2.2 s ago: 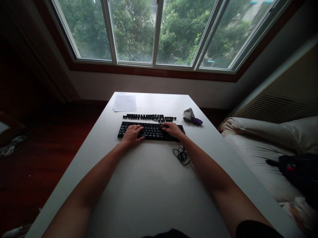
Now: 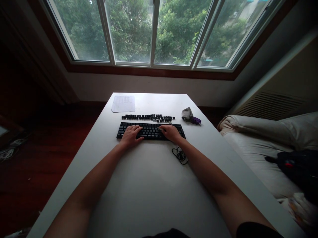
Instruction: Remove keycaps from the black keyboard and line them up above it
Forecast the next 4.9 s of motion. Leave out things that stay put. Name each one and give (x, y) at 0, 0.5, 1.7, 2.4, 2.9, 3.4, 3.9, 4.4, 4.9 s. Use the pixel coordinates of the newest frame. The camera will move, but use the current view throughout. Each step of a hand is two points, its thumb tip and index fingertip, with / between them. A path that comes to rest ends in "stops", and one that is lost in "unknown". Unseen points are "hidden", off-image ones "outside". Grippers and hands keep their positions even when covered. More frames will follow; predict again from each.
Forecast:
wire keycap puller: (163, 128) (182, 119) (189, 127) stops
black keycap: hidden hidden hidden hidden (160, 125) (157, 120) (160, 116) (161, 118) hidden
left hand: (143, 137)/(143, 128) (143, 135)/(143, 128) (139, 132)/(139, 127) stops
right hand: (163, 131)/(159, 129) (181, 121)/(182, 120) (159, 121)/(159, 119) (162, 130)/(161, 129) (161, 130)/(161, 129) (157, 120)/(163, 123) (159, 115)/(163, 119) (161, 122)/(161, 120) (162, 123)/(162, 123)

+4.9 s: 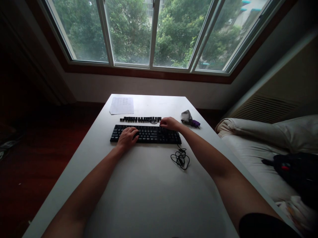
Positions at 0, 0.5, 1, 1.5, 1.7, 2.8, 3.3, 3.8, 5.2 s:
black keycap: hidden (161, 129) (161, 129) (161, 124) (161, 121) (162, 121) hidden hidden hidden
right hand: (162, 126)/(161, 125) (163, 132)/(163, 132) (164, 133)/(163, 132) (161, 126)/(165, 127) (160, 122)/(166, 124) (163, 124)/(163, 122) (163, 124)/(162, 123) (165, 131)/(164, 130) (166, 122)/(170, 126)

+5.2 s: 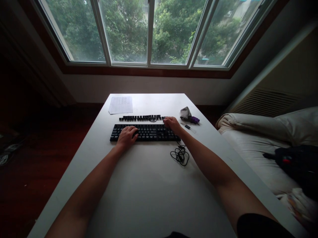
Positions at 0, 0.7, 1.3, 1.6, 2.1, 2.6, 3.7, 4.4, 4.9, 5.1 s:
right hand: (164, 120)/(169, 124) (165, 119)/(167, 121) (165, 122)/(164, 120) (165, 120)/(164, 120) (165, 121)/(165, 120) (171, 128)/(169, 127) (170, 126)/(168, 126) (167, 123)/(168, 125) (168, 122)/(168, 123) (169, 121)/(169, 120)

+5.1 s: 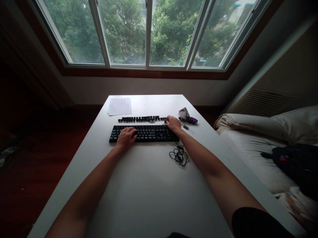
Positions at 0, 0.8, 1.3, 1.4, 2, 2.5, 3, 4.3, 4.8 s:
right hand: (167, 121)/(167, 121) (169, 124)/(168, 123) (170, 131)/(169, 130) (170, 131)/(169, 130) (170, 125)/(169, 126) (167, 123)/(168, 125) (168, 121)/(168, 123) (172, 122)/(172, 121) (173, 130)/(172, 130)

